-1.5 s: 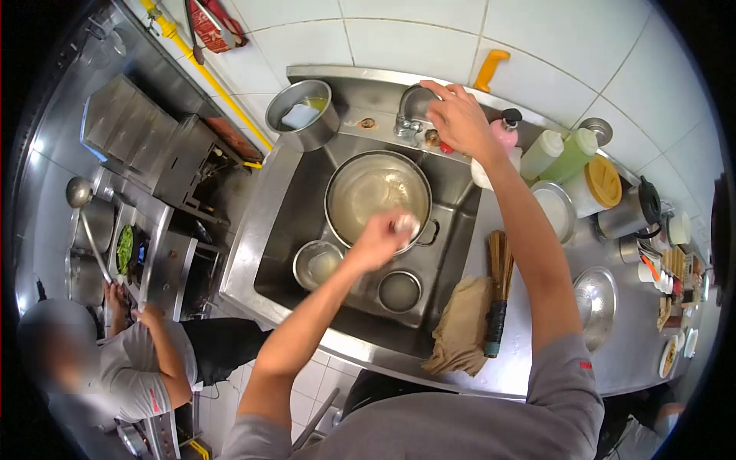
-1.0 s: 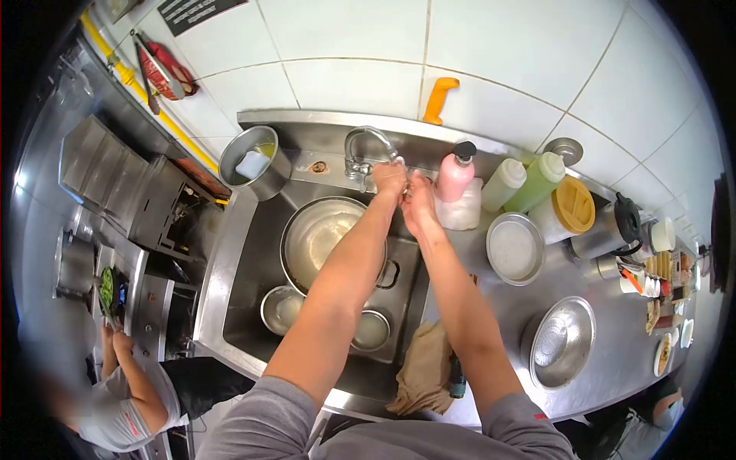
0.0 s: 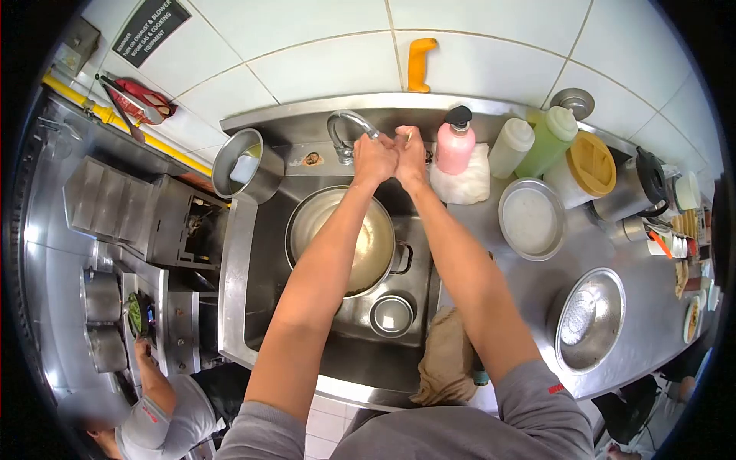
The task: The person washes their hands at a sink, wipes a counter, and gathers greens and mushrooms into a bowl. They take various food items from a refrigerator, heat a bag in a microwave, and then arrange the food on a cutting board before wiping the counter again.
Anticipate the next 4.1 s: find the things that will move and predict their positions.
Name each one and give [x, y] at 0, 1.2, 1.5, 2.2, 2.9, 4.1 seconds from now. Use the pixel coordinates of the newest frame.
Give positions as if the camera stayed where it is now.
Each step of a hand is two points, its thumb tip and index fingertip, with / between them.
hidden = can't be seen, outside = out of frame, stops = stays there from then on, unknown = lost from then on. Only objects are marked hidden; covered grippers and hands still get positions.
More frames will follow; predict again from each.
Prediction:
left hand: [393, 143]/[392, 145] [393, 123]/[404, 129] [384, 132]/[397, 137] [403, 153]/[394, 165] [389, 120]/[398, 133] [373, 105]/[382, 119]
right hand: [398, 133]/[395, 139] [386, 142]/[390, 131] [382, 127]/[388, 138] [397, 129]/[400, 149] [397, 158]/[387, 143] [402, 143]/[399, 138]

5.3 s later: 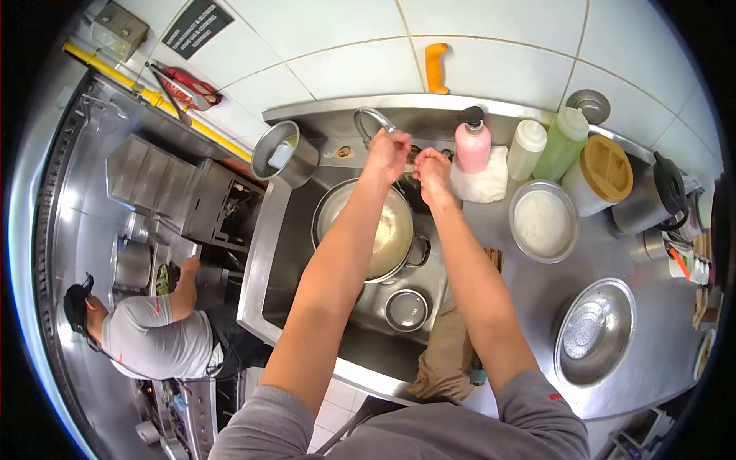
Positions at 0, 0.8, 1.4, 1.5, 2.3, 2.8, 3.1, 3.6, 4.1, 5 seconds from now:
left hand: [404, 129]/[398, 129] [345, 302]/[348, 314] outside outside outside outside outside outside outside outside
right hand: [422, 161]/[415, 156] [387, 130]/[381, 134] [353, 207]/[359, 200] [338, 262]/[352, 255] outside outside outside outside outside outside

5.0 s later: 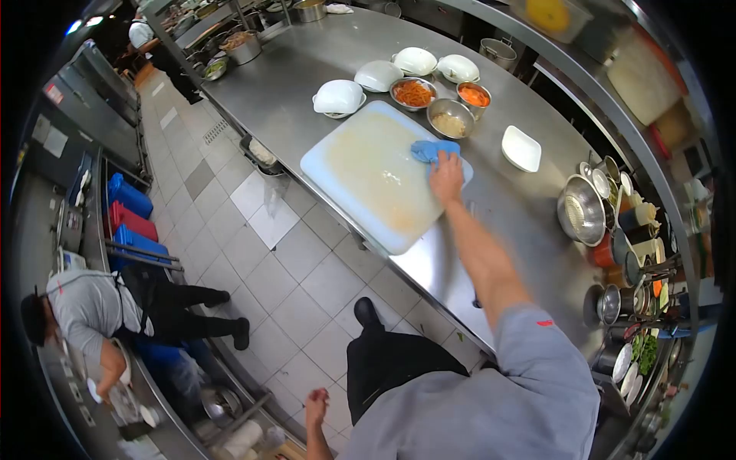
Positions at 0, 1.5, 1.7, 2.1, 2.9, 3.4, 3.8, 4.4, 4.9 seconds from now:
blue wiping cloth: [434, 151] [551, 302] [577, 345] [570, 398] [575, 372] stops
steel mixing bowl: [608, 305] [608, 305] [608, 305] [610, 306] [609, 361] [592, 374] [588, 347] [620, 373] [636, 365]
left hand: [325, 388]/[327, 390] [500, 288]/[492, 289] [559, 309]/[557, 305] [607, 296]/[603, 282] [617, 338]/[617, 335] [600, 351]/[600, 347] [582, 331]/[583, 328] [618, 358]/[619, 355] [635, 354]/[635, 351]
right hand: [435, 163]/[441, 147] [554, 319]/[559, 308] [577, 361]/[585, 354] [577, 402]/[584, 400] [618, 345]/[632, 338] [590, 426]/[588, 428] [643, 380]/[645, 379] [663, 350]/[663, 347] [669, 351]/[668, 351]

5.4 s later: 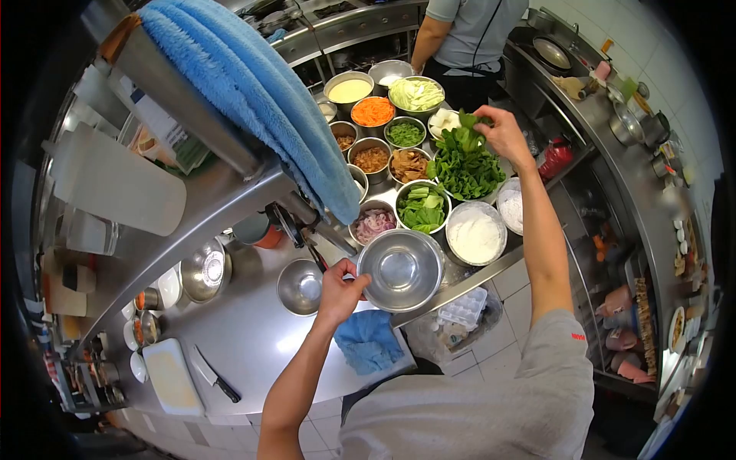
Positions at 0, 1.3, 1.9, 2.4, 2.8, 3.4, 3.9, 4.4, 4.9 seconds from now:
steel mixing bowl: [399, 270] [313, 380] [296, 422] [244, 451] [197, 429] [159, 395] stops
head of bok choy: [463, 133] [304, 364] [288, 410] [238, 442] [194, 423] [158, 389] stops
small white food ball: hidden hidden [461, 159] [274, 388] [192, 398] [175, 384] stops
black-handled cleaver: [214, 375] [214, 375] [214, 375] [214, 375] [214, 375] [207, 370] [210, 379] [192, 393] [182, 390]
left hand: [369, 272]/[357, 276] [298, 396]/[293, 398] [294, 436]/[291, 442] outside [202, 442]/[203, 446] [161, 407]/[165, 411] [174, 382]/[170, 379] [170, 388]/[166, 384] [175, 389]/[173, 385]
right hand: [475, 126]/[476, 116] [453, 122]/[455, 107] [450, 150]/[456, 141] [272, 386]/[270, 379] [193, 399]/[191, 394] [199, 386]/[195, 376] [210, 406]/[209, 399] [191, 416]/[191, 410] [186, 411]/[183, 405]

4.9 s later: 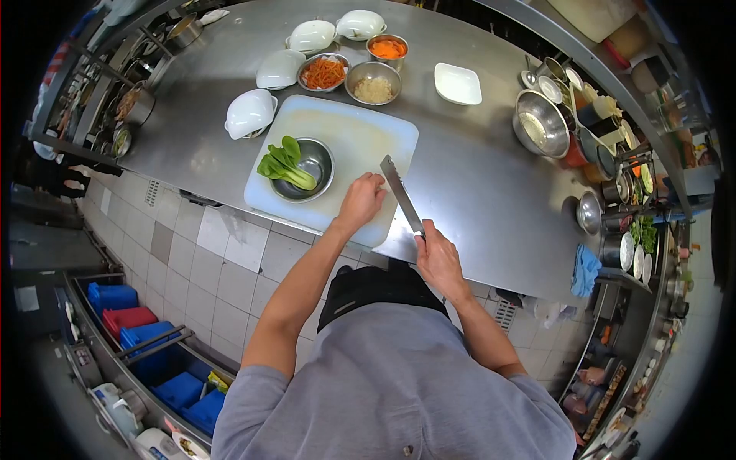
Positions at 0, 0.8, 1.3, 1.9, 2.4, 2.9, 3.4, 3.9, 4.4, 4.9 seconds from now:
steel mixing bowl: [301, 169] [301, 169] [301, 169] [301, 169] [212, 227] [127, 254] [100, 251] [83, 241] [80, 235] [76, 225]
head of bok choy: [285, 164] [285, 164] [285, 164] [285, 164] [209, 226] [129, 263] [102, 259] [84, 247] [80, 240] [77, 228]
small white food ball: [381, 187] [386, 179] [386, 179] [386, 179] [226, 216] [133, 249] [102, 246] [85, 236] [83, 232] [80, 222]
black-handled cleaver: [403, 198] [412, 188] [443, 203] [423, 198] [423, 198] hidden hidden hidden hidden hidden
left hand: [381, 189]/[382, 180] [381, 193]/[369, 169] [377, 180]/[375, 168] [270, 261]/[268, 266] [198, 285]/[201, 280] [123, 276]/[124, 270] [102, 265]/[100, 262] [83, 253]/[82, 249] [79, 245]/[79, 242] [76, 234]/[76, 231]
right hand: [421, 237]/[426, 226] [431, 227]/[436, 218] [441, 226]/[442, 226] [354, 196]/[357, 179] [226, 223]/[222, 210] [134, 241]/[134, 236] [82, 220]/[84, 217] [64, 132]/[68, 125] [62, 139]/[71, 133] [65, 131]/[74, 125]

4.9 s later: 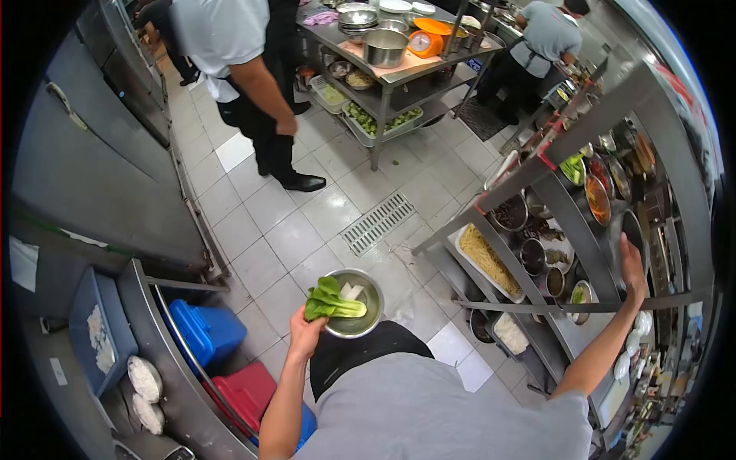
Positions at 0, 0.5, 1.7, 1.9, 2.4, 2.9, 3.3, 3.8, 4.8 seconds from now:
steel mixing bowl: [350, 304] [269, 253] [154, 142] [153, 112] [146, 89] [148, 80] [155, 64] [147, 67] [131, 92]
head of bok choy: [332, 301] [259, 255] [150, 151] [149, 120] [143, 97] [147, 86] [152, 69] [148, 73] [136, 94]
small white food ball: [351, 292] [270, 244] [155, 137] [154, 108] [146, 87] [147, 79] [146, 75] [145, 70] [127, 94]
dark brown mushrooms: hidden [618, 224] [159, 139] [157, 110] [149, 89] [148, 82] [147, 78] [145, 74] [128, 99]
grey refrigerator door: [121, 63] [121, 63] [121, 63] [121, 63] [121, 63] [56, 142] [104, 69] stops
left hand: [325, 315]/[324, 304] [252, 268]/[253, 259] [148, 157]/[149, 155] [147, 124]/[147, 124] [142, 99]/[140, 101] [149, 84]/[146, 88] [152, 69]/[150, 74] [151, 69]/[149, 75] [140, 88]/[139, 92]
right hand: [625, 232]/[621, 240] [625, 210]/[612, 216] [170, 91]/[170, 94] [164, 67]/[164, 68] [130, 70]/[129, 71] [111, 84]/[103, 87] [132, 61]/[127, 62] [137, 74]/[137, 77] [53, 135]/[49, 139]

